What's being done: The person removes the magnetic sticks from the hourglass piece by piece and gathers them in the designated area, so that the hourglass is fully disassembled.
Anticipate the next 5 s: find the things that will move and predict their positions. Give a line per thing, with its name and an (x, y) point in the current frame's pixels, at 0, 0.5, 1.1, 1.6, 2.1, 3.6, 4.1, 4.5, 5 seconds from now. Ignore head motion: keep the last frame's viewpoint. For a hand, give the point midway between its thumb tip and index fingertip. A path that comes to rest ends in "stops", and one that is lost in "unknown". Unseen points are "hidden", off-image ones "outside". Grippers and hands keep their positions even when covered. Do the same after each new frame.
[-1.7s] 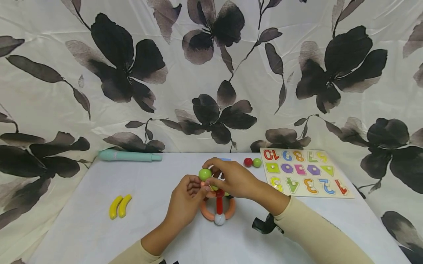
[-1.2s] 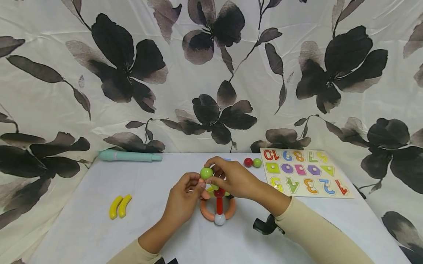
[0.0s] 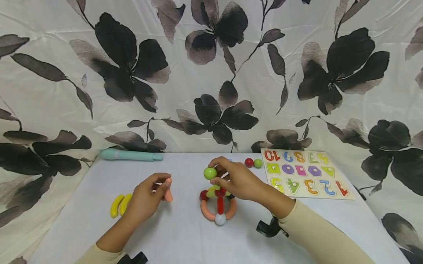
pink curved magnetic stick: (168, 192) (137, 197) (114, 201) (108, 207) stops
green magnetic ball: (210, 173) (211, 174) (211, 174) (211, 174) (211, 173) (211, 174) (212, 174) (223, 160) (256, 161)
left hand: (167, 178) (138, 183) (116, 185) (110, 191) (110, 194) (215, 188) stops
right hand: (205, 175) (206, 176) (206, 177) (206, 177) (206, 177) (206, 176) (206, 174) (218, 162) (251, 161)

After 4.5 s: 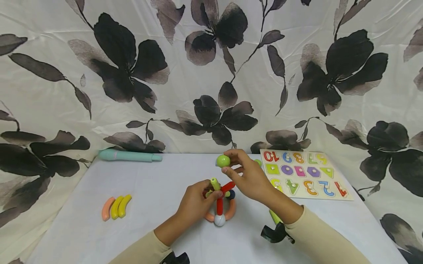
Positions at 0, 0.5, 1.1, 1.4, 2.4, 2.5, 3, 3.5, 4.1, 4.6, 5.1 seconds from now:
green magnetic ball: (223, 161) (256, 162) (265, 166) (262, 170) stops
red straight magnetic stick: (228, 186) (228, 186) (228, 186) (228, 186) (228, 186) (228, 186) (228, 186) (228, 187) (231, 185) (243, 185) (265, 188)
right hand: (217, 163) (250, 162) (258, 166) (256, 170) (255, 168) (251, 168) (226, 188) (219, 190) (220, 189) (232, 186) (255, 188)

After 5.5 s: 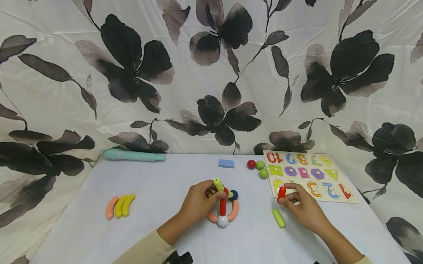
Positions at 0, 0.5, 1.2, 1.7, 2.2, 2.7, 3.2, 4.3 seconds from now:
red straight magnetic stick: (282, 194) (285, 211) (284, 218) stops
lime green straight magnetic stick: (219, 184) (219, 184) (219, 184) (219, 184) (219, 184) (219, 184) (219, 185) (248, 181)
right hand: (275, 192) (276, 208) (276, 208) (261, 197) (241, 189) (219, 188) (213, 189) (240, 186)

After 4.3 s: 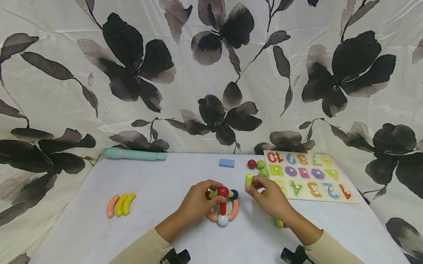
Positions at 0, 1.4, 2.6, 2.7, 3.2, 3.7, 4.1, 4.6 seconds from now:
lime green straight magnetic stick: (249, 181) (293, 207) (290, 217) (288, 214) stops
right hand: (240, 186) (283, 205) (280, 211) (279, 207) (250, 191) (218, 191) stops

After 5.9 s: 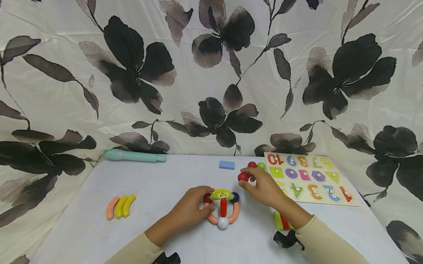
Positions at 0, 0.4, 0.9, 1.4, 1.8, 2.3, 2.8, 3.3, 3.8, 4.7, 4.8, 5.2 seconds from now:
red magnetic ball: (243, 177) (250, 172) (252, 171) (253, 171) (254, 172) stops
lime green straight magnetic stick: (229, 196) (229, 196) (229, 196) (229, 196) (229, 196) (229, 196) (229, 196) (228, 195) (229, 191) (260, 191) (264, 191) (281, 195)
right hand: (234, 177) (241, 171) (245, 170) (246, 170) (247, 171) (238, 177) (224, 196) (223, 196) (223, 195) (253, 189) (256, 191) (271, 194)

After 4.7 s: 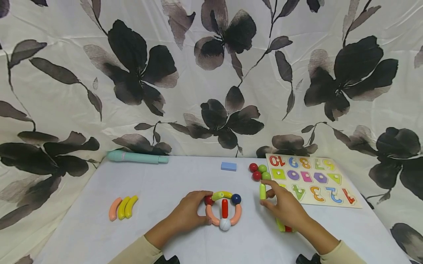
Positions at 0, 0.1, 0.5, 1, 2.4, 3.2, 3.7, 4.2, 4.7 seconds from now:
lime green straight magnetic stick: (262, 192) (266, 193) (283, 196) (298, 205) (298, 225) stops
right hand: (254, 191) (258, 192) (273, 196) (288, 204) (276, 205) (225, 209) (218, 211) (218, 214) (222, 211)

